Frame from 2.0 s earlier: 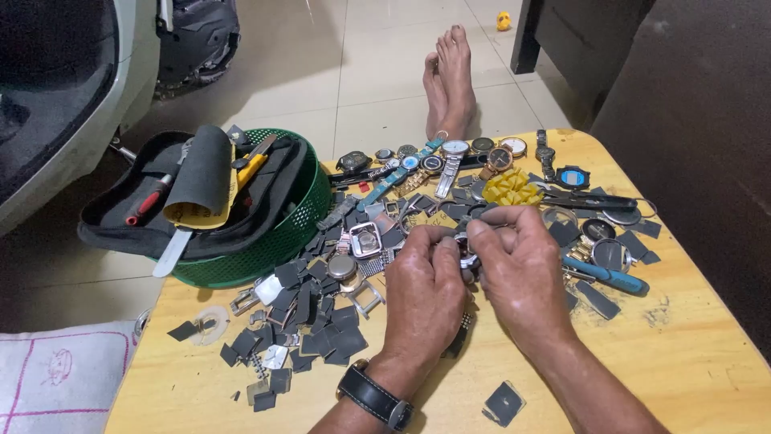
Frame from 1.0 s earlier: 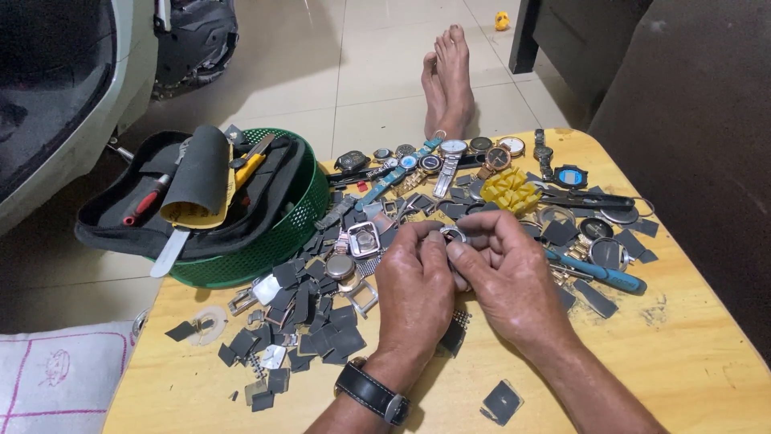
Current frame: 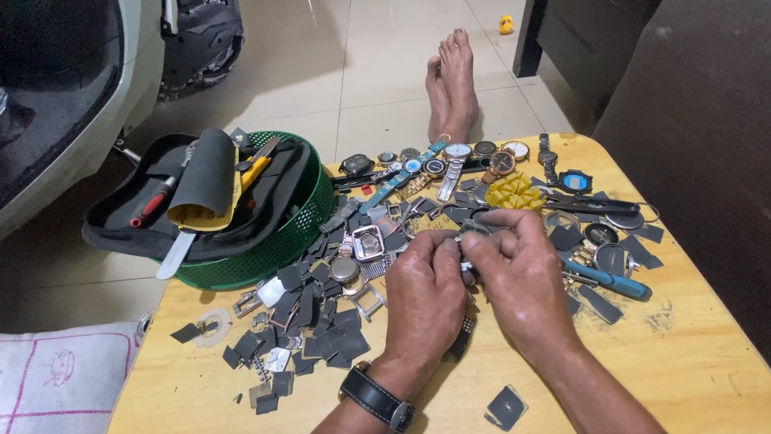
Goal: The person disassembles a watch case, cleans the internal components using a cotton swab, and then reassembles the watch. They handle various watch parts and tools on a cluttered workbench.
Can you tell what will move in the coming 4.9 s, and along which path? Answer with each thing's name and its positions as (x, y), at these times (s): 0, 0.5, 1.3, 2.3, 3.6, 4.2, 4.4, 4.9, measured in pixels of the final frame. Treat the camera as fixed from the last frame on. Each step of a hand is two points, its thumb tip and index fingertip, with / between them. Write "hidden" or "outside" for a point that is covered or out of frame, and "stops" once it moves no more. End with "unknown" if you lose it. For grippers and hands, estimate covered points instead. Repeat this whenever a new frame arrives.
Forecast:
silver watch case with metal band: (464, 256) (474, 261) (479, 263) (477, 252) (468, 258) (467, 258) (474, 261) (467, 256)
left hand: (454, 245)/(465, 244) (458, 247)/(469, 249) (465, 251)/(478, 252) (469, 253)/(467, 250) (455, 252)/(462, 243) stops
right hand: (470, 244)/(486, 216) (480, 243)/(483, 217) (482, 234)/(481, 226) (489, 233)/(494, 217) (473, 248)/(482, 227) (474, 249)/(483, 220) (477, 235)/(482, 222) (471, 256)/(477, 224)

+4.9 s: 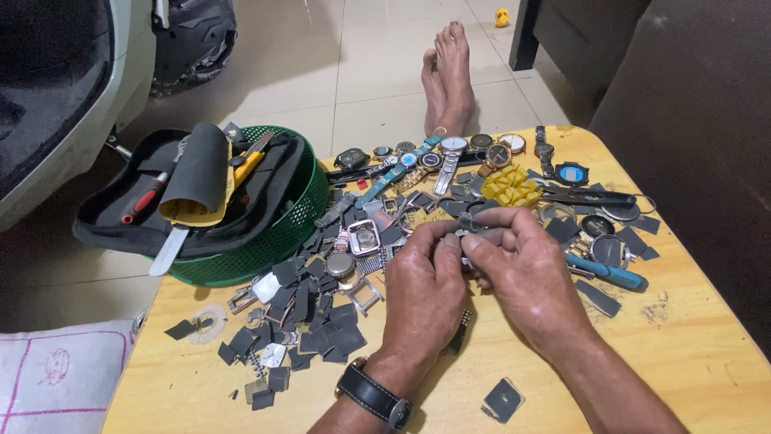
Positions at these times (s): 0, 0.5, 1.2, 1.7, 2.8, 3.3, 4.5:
silver watch case with metal band: (466, 251) (475, 252) (477, 259) (480, 260) (476, 253) (465, 245) (450, 243)
small dark sandpaper piece: (470, 224) (468, 222) (461, 227) (464, 226) (470, 222) (474, 232) (458, 237)
left hand: (453, 242)/(461, 230) (460, 245)/(467, 237) (461, 244)/(453, 219) (463, 245)/(457, 222) (467, 249)/(466, 240) (448, 239)/(449, 225) (437, 235)/(441, 232)
right hand: (471, 251)/(477, 219) (479, 233)/(483, 219) (474, 230)/(475, 218) (476, 232)/(476, 218) (479, 228)/(481, 219) (491, 233)/(487, 212) (467, 245)/(464, 233)

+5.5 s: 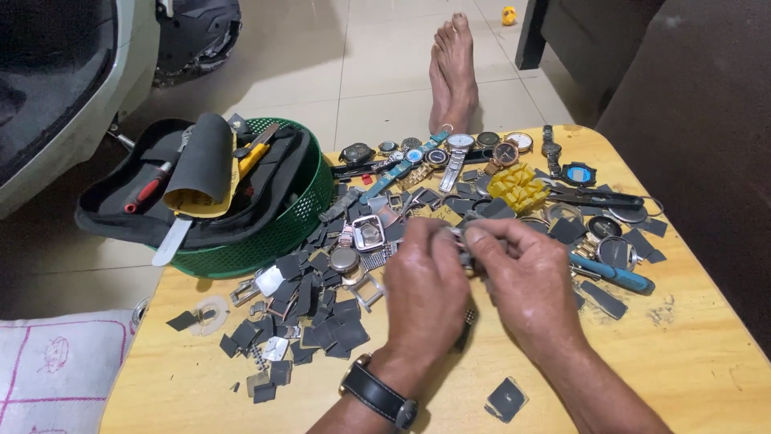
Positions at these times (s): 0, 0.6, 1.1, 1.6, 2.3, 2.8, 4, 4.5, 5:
silver watch case with metal band: (458, 245) (457, 246) (460, 248) (465, 252) (456, 246) (455, 248) (397, 234) (444, 261) (394, 231)
small dark sandpaper piece: (464, 235) (462, 239) (457, 240) (458, 240) (459, 238) (459, 243) (427, 276) (454, 256) (424, 330)
left hand: (448, 238)/(454, 229) (441, 237)/(449, 234) (448, 238)/(454, 237) (454, 241)/(463, 241) (440, 239)/(445, 231) (438, 236)/(445, 234) (388, 232)/(392, 219) (437, 253)/(447, 255) (384, 227)/(389, 221)
right hand: (474, 244)/(468, 236) (468, 248)/(465, 238) (468, 246)/(463, 239) (470, 246)/(466, 236) (466, 245)/(464, 235) (467, 249)/(464, 240) (435, 278)/(420, 263) (464, 258)/(462, 243) (434, 323)/(419, 315)

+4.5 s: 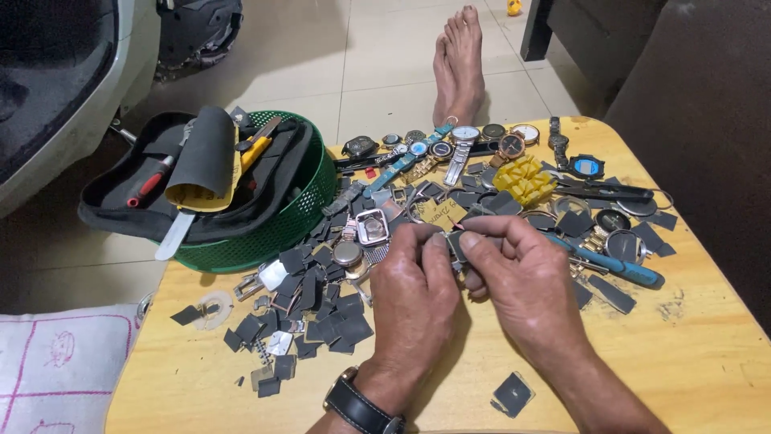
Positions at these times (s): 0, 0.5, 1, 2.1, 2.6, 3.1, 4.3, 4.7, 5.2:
silver watch case with metal band: (448, 250) (397, 220) (423, 234) (463, 256) (471, 266) (467, 251) (467, 252) (462, 252) (453, 245)
small dark sandpaper piece: (458, 245) (427, 320) (459, 241) (474, 253) (461, 239) (471, 240) (463, 236) stops
left hand: (441, 242)/(451, 244) (387, 215)/(392, 209) (417, 228)/(428, 228) (449, 254)/(448, 230) (451, 256)/(452, 230) (463, 260)/(465, 246) (461, 257)/(467, 239) (452, 254)/(455, 231) (453, 254)/(450, 226)
right hand: (468, 247)/(466, 232) (438, 312)/(422, 305) (476, 241)/(471, 224) (486, 246)/(464, 236) (473, 235)/(470, 225) (479, 232)/(483, 219) (467, 229)/(470, 223) (464, 232)/(459, 225) (469, 229)/(464, 216)

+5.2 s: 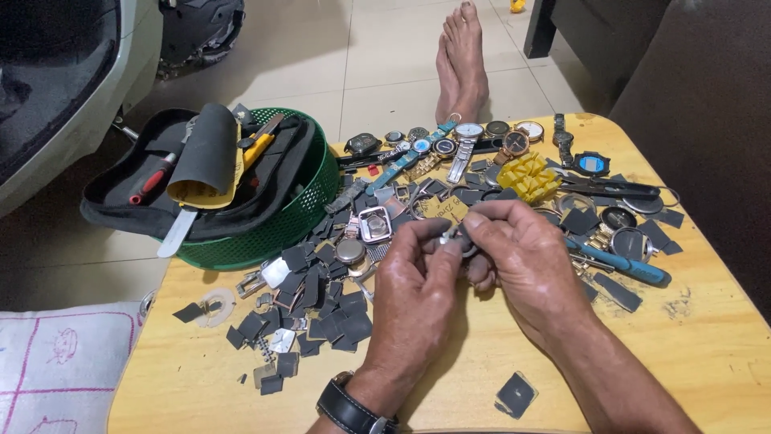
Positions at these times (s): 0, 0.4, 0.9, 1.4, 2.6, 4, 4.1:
silver watch case with metal band: (458, 242) (446, 244) (463, 251) (456, 246) (468, 262) hidden hidden
round black watch dial assembly: (618, 218) (618, 218) (618, 218) (618, 218) (620, 219) (471, 203) (468, 215)
left hand: (458, 251)/(455, 223) (446, 248)/(443, 221) (461, 257)/(453, 221) (448, 248)/(437, 215) (459, 254)/(456, 232) (481, 241)/(475, 207) (477, 244)/(470, 206)
right hand: (474, 226)/(469, 213) (461, 237)/(456, 222) (462, 224)/(454, 220) (458, 236)/(445, 226) (617, 241)/(636, 209) (470, 209)/(487, 182) (478, 208)/(486, 186)

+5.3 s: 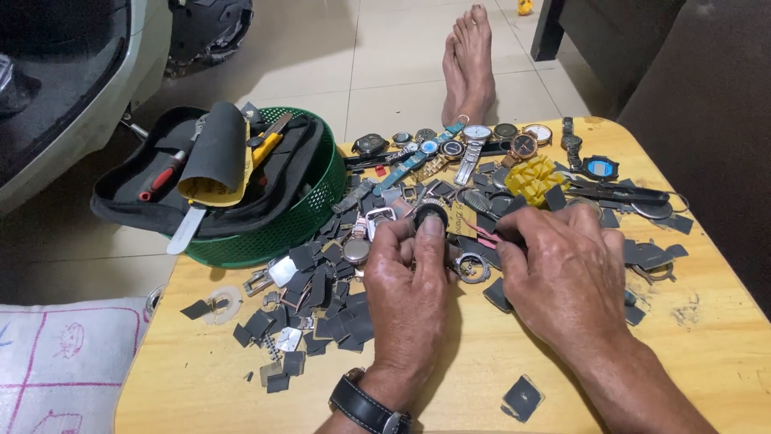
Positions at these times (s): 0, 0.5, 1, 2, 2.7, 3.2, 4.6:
round black watch dial assembly: (430, 218) (430, 219) (425, 219) (386, 226) (390, 224) (398, 228) (402, 231)
pink tweezers: (488, 236) (489, 238) (502, 234) (325, 170) (325, 169) (326, 163) (374, 168)
left hand: (438, 225)/(440, 230) (436, 227)/(439, 233) (428, 223)/(433, 224) (385, 229)/(399, 220) (393, 231)/(403, 222) (400, 229)/(396, 207) (396, 225)/(415, 204)
right hand: (505, 248)/(505, 231) (503, 246)/(504, 238) (529, 238)/(515, 229) (336, 171)/(343, 176) (354, 160)/(341, 175) (343, 159)/(353, 163) (390, 175)/(389, 179)

